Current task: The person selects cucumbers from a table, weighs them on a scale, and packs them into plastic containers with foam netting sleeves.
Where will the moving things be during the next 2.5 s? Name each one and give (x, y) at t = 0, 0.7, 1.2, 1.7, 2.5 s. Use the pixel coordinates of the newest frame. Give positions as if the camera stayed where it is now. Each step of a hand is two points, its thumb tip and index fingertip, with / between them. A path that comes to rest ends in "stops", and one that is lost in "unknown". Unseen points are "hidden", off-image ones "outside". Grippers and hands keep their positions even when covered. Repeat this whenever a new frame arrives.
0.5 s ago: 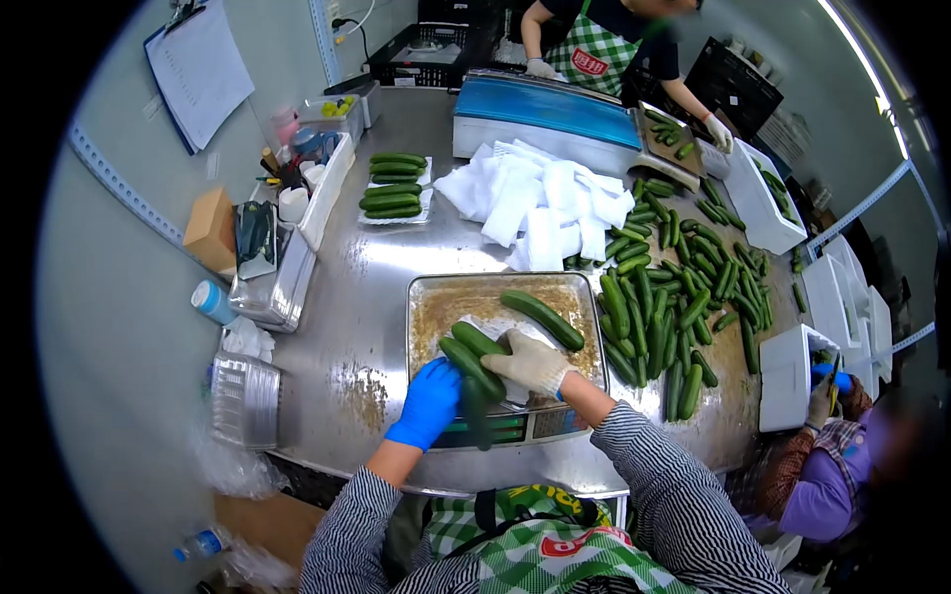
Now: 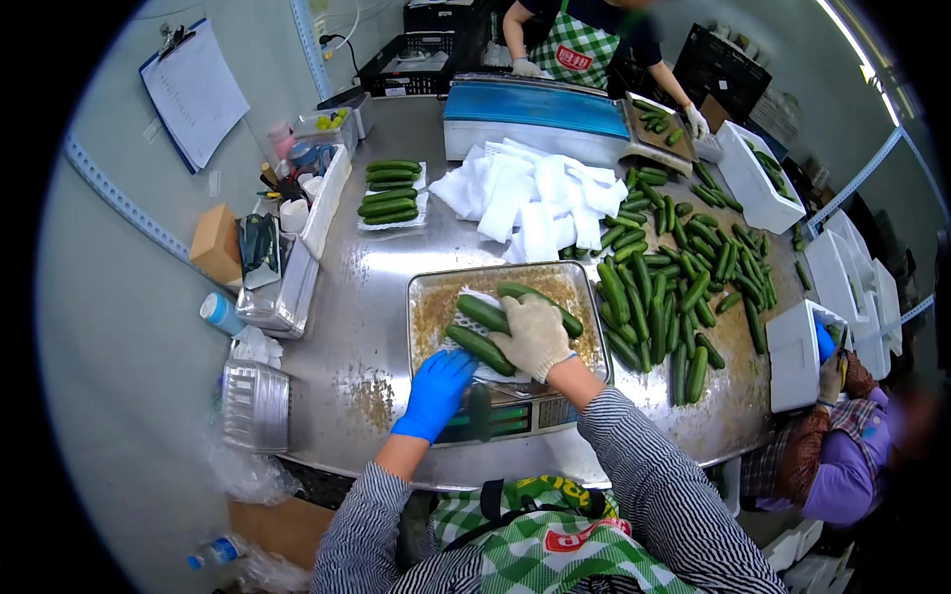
dark green cucumber: (478, 408) (476, 447) (482, 410) (466, 360) (484, 361)
left hand: (468, 381)/(474, 364) (467, 384)/(461, 371) (458, 381)/(454, 369) (463, 383)/(461, 375) (482, 377)/(462, 377)
right hand: (495, 336)/(509, 307) (473, 466)/(481, 438) (497, 402)/(500, 381) (476, 383)/(476, 356) (519, 374)/(522, 362)

